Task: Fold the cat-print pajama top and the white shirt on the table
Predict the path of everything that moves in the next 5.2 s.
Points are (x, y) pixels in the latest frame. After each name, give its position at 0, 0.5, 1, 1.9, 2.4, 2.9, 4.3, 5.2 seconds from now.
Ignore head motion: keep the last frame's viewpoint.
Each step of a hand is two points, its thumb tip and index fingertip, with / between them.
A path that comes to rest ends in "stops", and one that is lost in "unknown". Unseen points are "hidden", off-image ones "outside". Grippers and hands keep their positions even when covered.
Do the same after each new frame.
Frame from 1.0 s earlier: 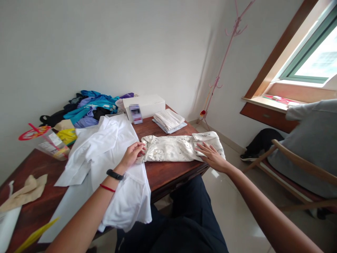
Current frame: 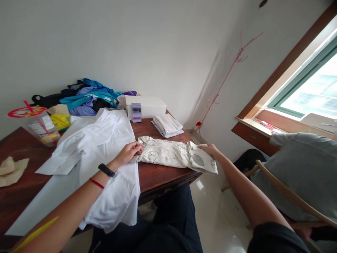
cream cat-print pajama top: (176, 154) (175, 155) (161, 152) (161, 153) (161, 154) (161, 152) (166, 91) (173, 124)
left hand: (143, 146)/(143, 148) (143, 147)/(144, 149) (136, 139)/(144, 140) (144, 154)/(149, 149) (150, 166)/(156, 160) (142, 164)/(152, 165) (130, 145)/(134, 137) (132, 149)/(140, 146)

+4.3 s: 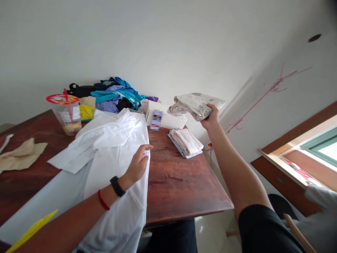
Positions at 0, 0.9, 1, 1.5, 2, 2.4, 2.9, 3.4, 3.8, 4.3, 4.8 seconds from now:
cream cat-print pajama top: (196, 105) (192, 140) stops
left hand: (147, 155)/(153, 148) (149, 162)/(157, 160) (149, 162)/(158, 160) (153, 158)/(158, 160) (157, 161)/(161, 164) (155, 161)/(159, 165) (154, 163)/(158, 167) (154, 166)/(159, 166) (153, 162)/(158, 163) (141, 150)/(143, 145) (125, 142)/(120, 143)
right hand: (206, 105)/(203, 101) (207, 151)/(208, 151) (211, 153)/(213, 154) (161, 157)/(158, 156) (160, 163)/(156, 163) (160, 163)/(156, 164) (161, 162)/(158, 163) stops

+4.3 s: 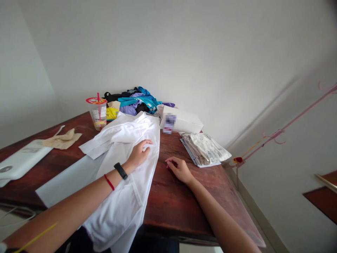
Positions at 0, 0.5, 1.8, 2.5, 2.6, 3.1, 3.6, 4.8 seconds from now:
white button-up shirt: (126, 162) (127, 164) (128, 170) (130, 170) (130, 171) (127, 168) (127, 165) (127, 163)
left hand: (150, 148)/(152, 144) (136, 139)/(132, 139) (152, 148)/(153, 136) (157, 161)/(161, 162) (157, 162)/(160, 166) (158, 160)/(162, 162) (158, 159)/(160, 159) (158, 159)/(159, 159)
right hand: (168, 163)/(165, 163) (168, 163)/(165, 163) (167, 163)/(165, 158) (167, 163)/(165, 155) (167, 163)/(165, 158) (168, 163)/(164, 163) stops

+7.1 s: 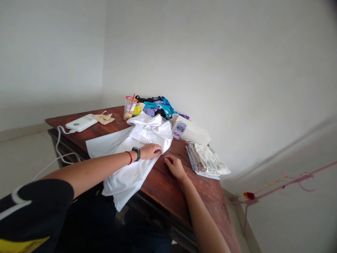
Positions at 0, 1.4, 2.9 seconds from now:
white button-up shirt: (136, 156) (137, 159) (139, 147)
left hand: (160, 153)/(162, 155) (160, 150)/(161, 153) (162, 177)/(173, 169)
right hand: (166, 159)/(164, 159) (166, 157)/(164, 158) (175, 153)/(175, 152)

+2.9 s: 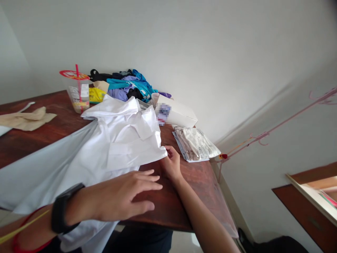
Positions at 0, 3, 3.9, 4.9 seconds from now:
white button-up shirt: (108, 156) (123, 179) (117, 180) (123, 173)
left hand: (149, 202)/(163, 183) outside (114, 131)/(116, 116) (131, 120)/(135, 108)
right hand: (162, 151)/(162, 148) (169, 145)/(163, 143) (162, 157)/(154, 153) (178, 166)/(168, 157)

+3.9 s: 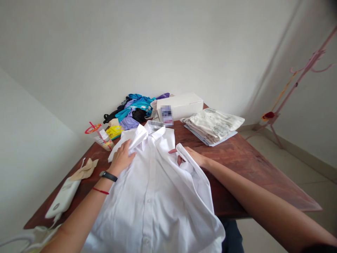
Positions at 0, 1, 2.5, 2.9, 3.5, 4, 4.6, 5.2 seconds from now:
white button-up shirt: (153, 190) (152, 183) (159, 187) (155, 189) (132, 200) (141, 193) (146, 191) (150, 192)
left hand: (135, 152)/(131, 141) (141, 137)/(139, 127) (169, 169)/(166, 156) (166, 167)/(167, 158) (159, 167)/(159, 148) (156, 162)/(164, 158) (161, 171)/(167, 161) (162, 173)/(167, 163)
right hand: (177, 156)/(170, 156) (193, 158)/(183, 153) (272, 165)/(265, 163) (280, 150)/(280, 149) (131, 208)/(135, 184) (179, 167)/(177, 164) (190, 155)/(185, 150) (190, 161)/(185, 156)

